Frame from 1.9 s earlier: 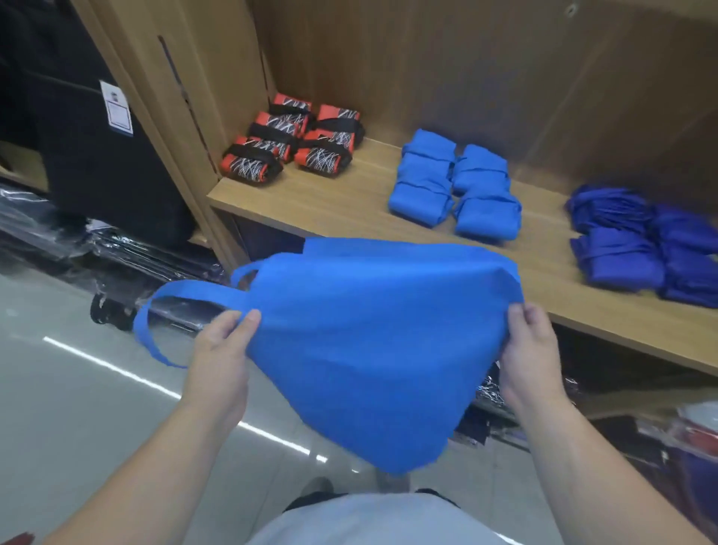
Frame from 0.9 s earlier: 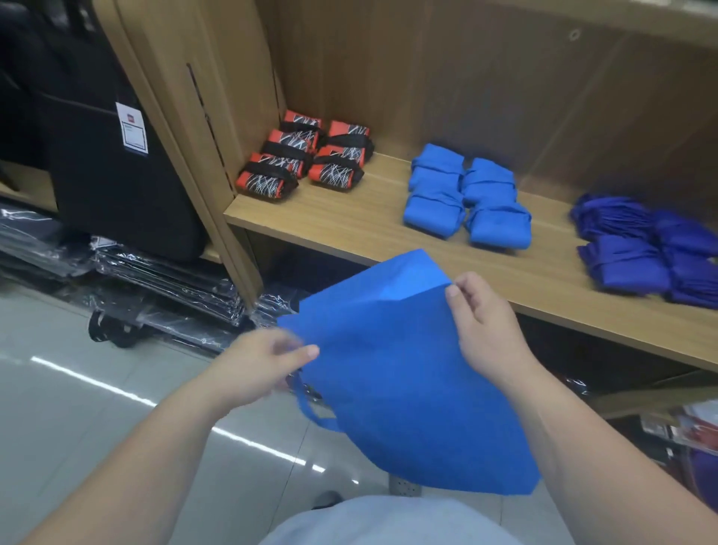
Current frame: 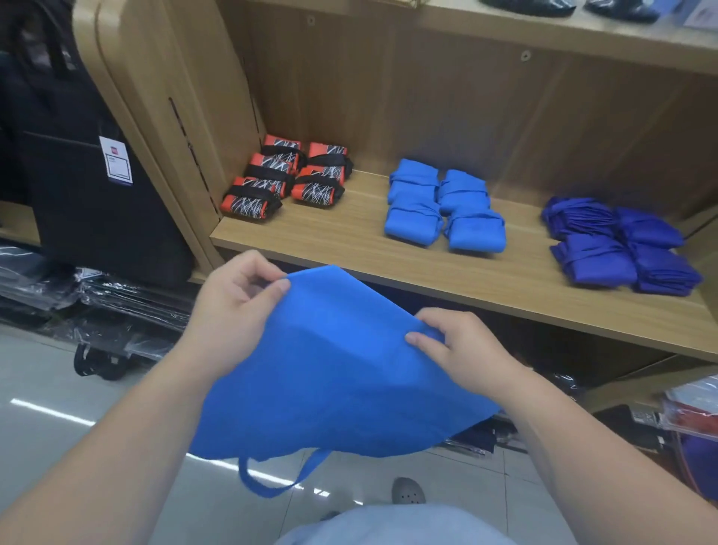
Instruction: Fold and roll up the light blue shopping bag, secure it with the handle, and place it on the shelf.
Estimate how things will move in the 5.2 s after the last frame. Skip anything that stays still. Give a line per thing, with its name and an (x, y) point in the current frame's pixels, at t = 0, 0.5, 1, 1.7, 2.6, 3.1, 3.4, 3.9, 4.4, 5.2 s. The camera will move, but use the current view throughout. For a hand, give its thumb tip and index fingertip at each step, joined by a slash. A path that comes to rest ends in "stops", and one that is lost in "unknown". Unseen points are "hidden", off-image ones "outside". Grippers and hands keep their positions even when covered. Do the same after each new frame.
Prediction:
light blue shopping bag: (337, 371) (342, 348) (359, 365) (349, 339) (439, 248) (458, 253) (466, 215) (458, 213) (464, 219) (461, 241)
left hand: (284, 282)/(284, 291) (225, 280)/(220, 264) (367, 286)/(360, 302) (340, 294)/(326, 214) (357, 126)/(369, 116) (350, 181)/(357, 184) (407, 178)/(386, 160) (407, 298)/(416, 238) (401, 284)/(406, 263) (378, 254)/(371, 255)
right hand: (408, 336)/(418, 345) (461, 292)/(464, 304) (408, 312)/(427, 315) (428, 276)/(434, 284) (543, 238)/(517, 251) (549, 219)/(544, 226) (566, 188)/(572, 199) (510, 235)/(513, 227) (511, 326)/(506, 282) (533, 288)/(547, 285)

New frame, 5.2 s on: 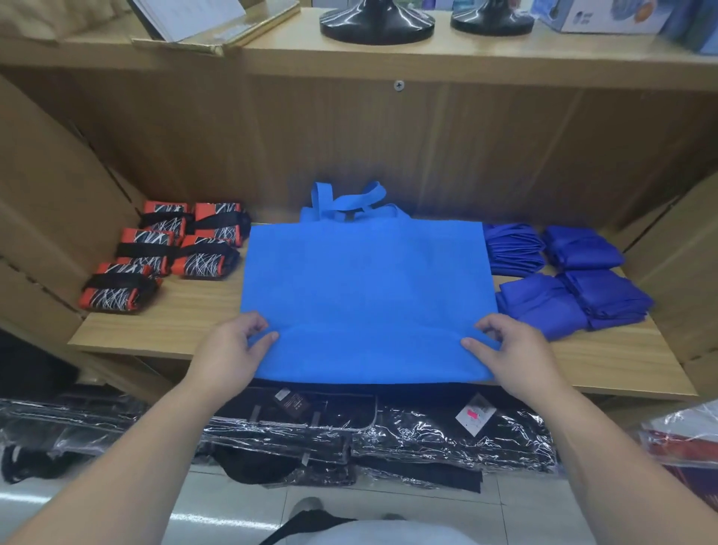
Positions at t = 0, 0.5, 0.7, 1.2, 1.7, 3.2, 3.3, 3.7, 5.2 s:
light blue shopping bag: (369, 301) (358, 296) (348, 292) (342, 296) (343, 299) (345, 313) (346, 313) (355, 320) (364, 339)
left hand: (274, 332)/(264, 337) (262, 328)/(257, 311) (250, 323)/(254, 312) (286, 366)/(276, 334) (253, 373)/(249, 340) (242, 316)/(249, 309) (248, 319)/(262, 316) (260, 370)/(268, 325) (275, 317)/(252, 307)
right hand: (462, 343)/(475, 338) (449, 339)/(447, 337) (441, 351)/(433, 336) (425, 347)/(414, 339) (432, 381)/(422, 328) (426, 344)/(414, 337) (425, 351)/(415, 338) (436, 391)/(429, 337) (376, 359)/(377, 336)

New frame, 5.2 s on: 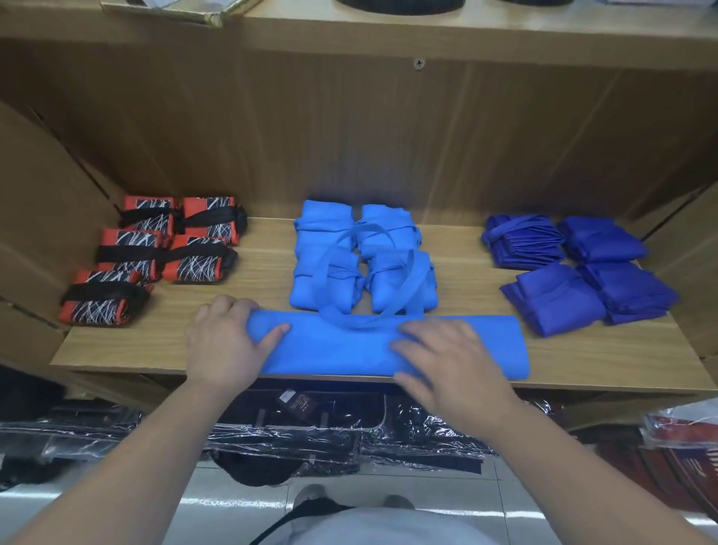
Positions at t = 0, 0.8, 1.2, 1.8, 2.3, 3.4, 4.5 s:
light blue shopping bag: (381, 346) (320, 350) (298, 349) (292, 345) (264, 322) (359, 376) (410, 369)
left hand: (283, 324)/(256, 313) (205, 307)/(207, 303) (180, 309)/(194, 303) (172, 308)/(178, 301) (214, 292)/(220, 267) (315, 330)/(329, 301) (382, 322)/(413, 305)
right hand: (399, 369)/(397, 343) (301, 407)/(306, 339) (287, 429)/(274, 363) (364, 390)/(354, 347) (293, 362)/(292, 302) (403, 270)/(395, 267) (461, 267)/(460, 277)

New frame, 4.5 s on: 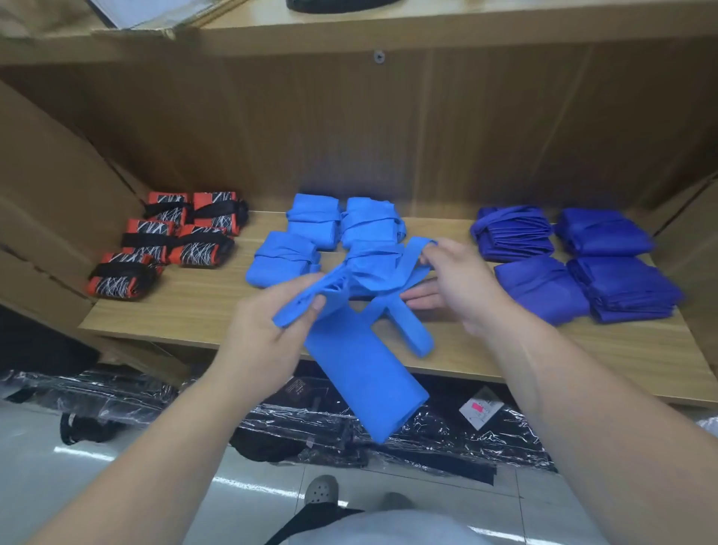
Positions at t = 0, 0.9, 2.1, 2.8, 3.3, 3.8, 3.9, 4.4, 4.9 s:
light blue shopping bag: (350, 346) (366, 326) (361, 351) (361, 343) (361, 342) (361, 344) (360, 339) (334, 331) (332, 327)
left hand: (318, 298)/(338, 281) (423, 375)/(396, 332) (346, 350)/(346, 333) (349, 313)/(348, 300) (352, 303)/(349, 310) (351, 308)/(352, 305) (358, 308)/(347, 290) (331, 301)/(332, 300) (325, 293)/(329, 296)
right hand: (421, 254)/(417, 263) (414, 352)/(413, 328) (377, 379)/(369, 335) (370, 332)/(381, 328) (369, 314)/(375, 312) (362, 325)/(365, 313) (366, 320)/(366, 310) (414, 357)/(410, 346) (408, 384)/(411, 338)

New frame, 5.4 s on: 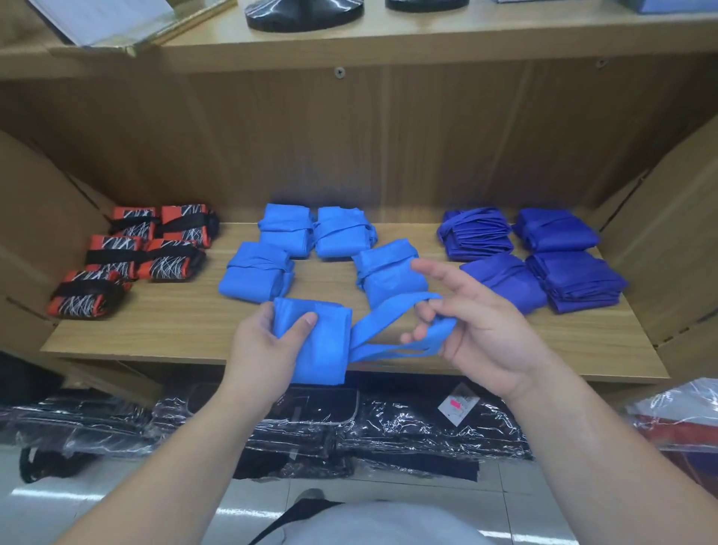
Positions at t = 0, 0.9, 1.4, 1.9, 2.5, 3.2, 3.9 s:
light blue shopping bag: (315, 340) (330, 324) (328, 327) (349, 326) (357, 328) (343, 335) (345, 335)
left hand: (318, 310)/(311, 311) (321, 289)/(336, 287) (329, 314)/(306, 289) (380, 356)/(360, 330) (358, 323)/(354, 330) (344, 311)/(343, 332) (359, 314)/(346, 324)
right hand: (422, 308)/(401, 275) (493, 236)/(387, 258) (404, 300)/(375, 322) (381, 300)/(348, 307) (397, 291)/(388, 310) (384, 324)/(369, 325) (382, 322)/(365, 330)

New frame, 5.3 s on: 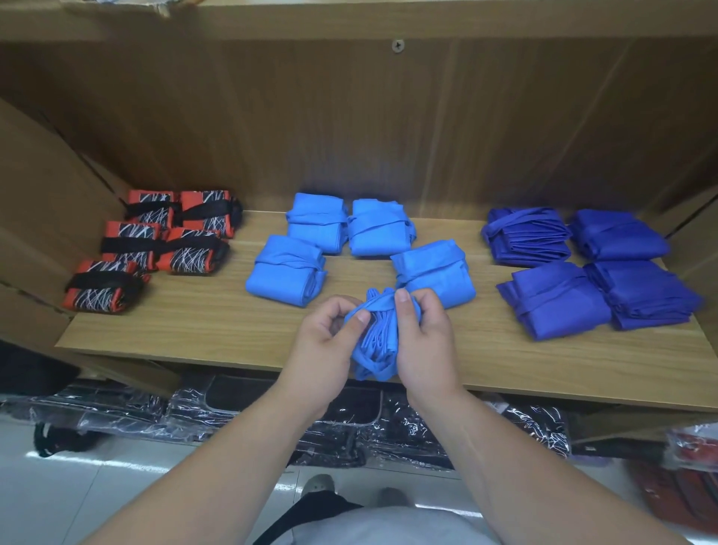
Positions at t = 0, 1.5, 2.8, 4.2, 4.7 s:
light blue shopping bag: (378, 334) (403, 349) (395, 350) (282, 332) (298, 317)
rolled light blue bag bundle: (434, 273) (434, 273) (434, 273) (351, 274) (355, 280)
left hand: (366, 312)/(364, 323) (380, 301)/(403, 308) (403, 337)/(395, 303) (290, 356)/(282, 314) (328, 340)/(314, 298)
right hand: (399, 287)/(400, 315) (424, 300)/(420, 316) (406, 312)/(399, 308) (358, 305)/(374, 260) (417, 359)/(438, 318)

